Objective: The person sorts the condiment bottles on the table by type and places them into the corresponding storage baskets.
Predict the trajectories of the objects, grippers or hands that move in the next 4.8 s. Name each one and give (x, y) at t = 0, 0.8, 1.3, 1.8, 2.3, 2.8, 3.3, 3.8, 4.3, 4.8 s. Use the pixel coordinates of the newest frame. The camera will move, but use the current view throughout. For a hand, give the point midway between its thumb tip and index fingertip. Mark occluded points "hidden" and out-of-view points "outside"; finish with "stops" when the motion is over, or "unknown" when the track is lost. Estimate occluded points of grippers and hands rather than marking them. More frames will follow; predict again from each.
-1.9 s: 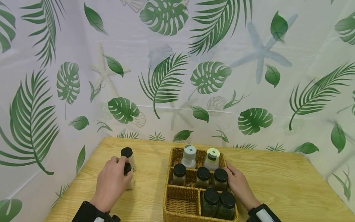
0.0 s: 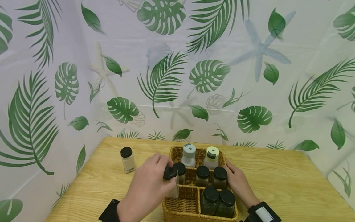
black-capped glass spice jar: (172, 183) (186, 194) (192, 198) stops
left hand: (178, 168) (193, 180) (198, 186) (200, 188) (201, 184) (191, 173) (173, 161) (154, 153) (144, 150) (140, 149)

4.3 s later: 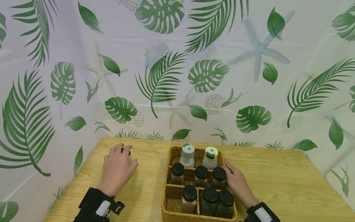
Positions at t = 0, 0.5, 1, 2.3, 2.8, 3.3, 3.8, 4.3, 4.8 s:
black-capped glass spice jar with label: (128, 158) (127, 158) (128, 159) (132, 165) (140, 167) (152, 172) (164, 180) (172, 187) (174, 193)
left hand: (142, 150) (138, 149) (137, 150) (143, 151) (151, 153) (163, 157) (173, 167) (182, 174) (184, 178)

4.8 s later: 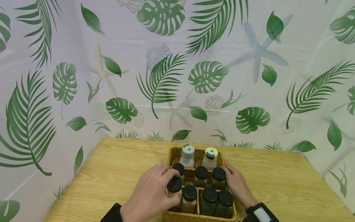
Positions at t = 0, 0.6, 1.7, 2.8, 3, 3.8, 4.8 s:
black-capped glass spice jar: (189, 199) (189, 199) (189, 199) (189, 199) (189, 199) (188, 190) (188, 178)
black-capped glass spice jar with label: (175, 192) (173, 198) (174, 199) (174, 198) (174, 198) (174, 189) (175, 178)
wicker basket with compartments: (198, 187) (198, 187) (198, 187) (198, 187) (198, 187) (198, 179) (197, 170)
left hand: (184, 178) (181, 185) (185, 184) (175, 169) (176, 170) (174, 166) (174, 158)

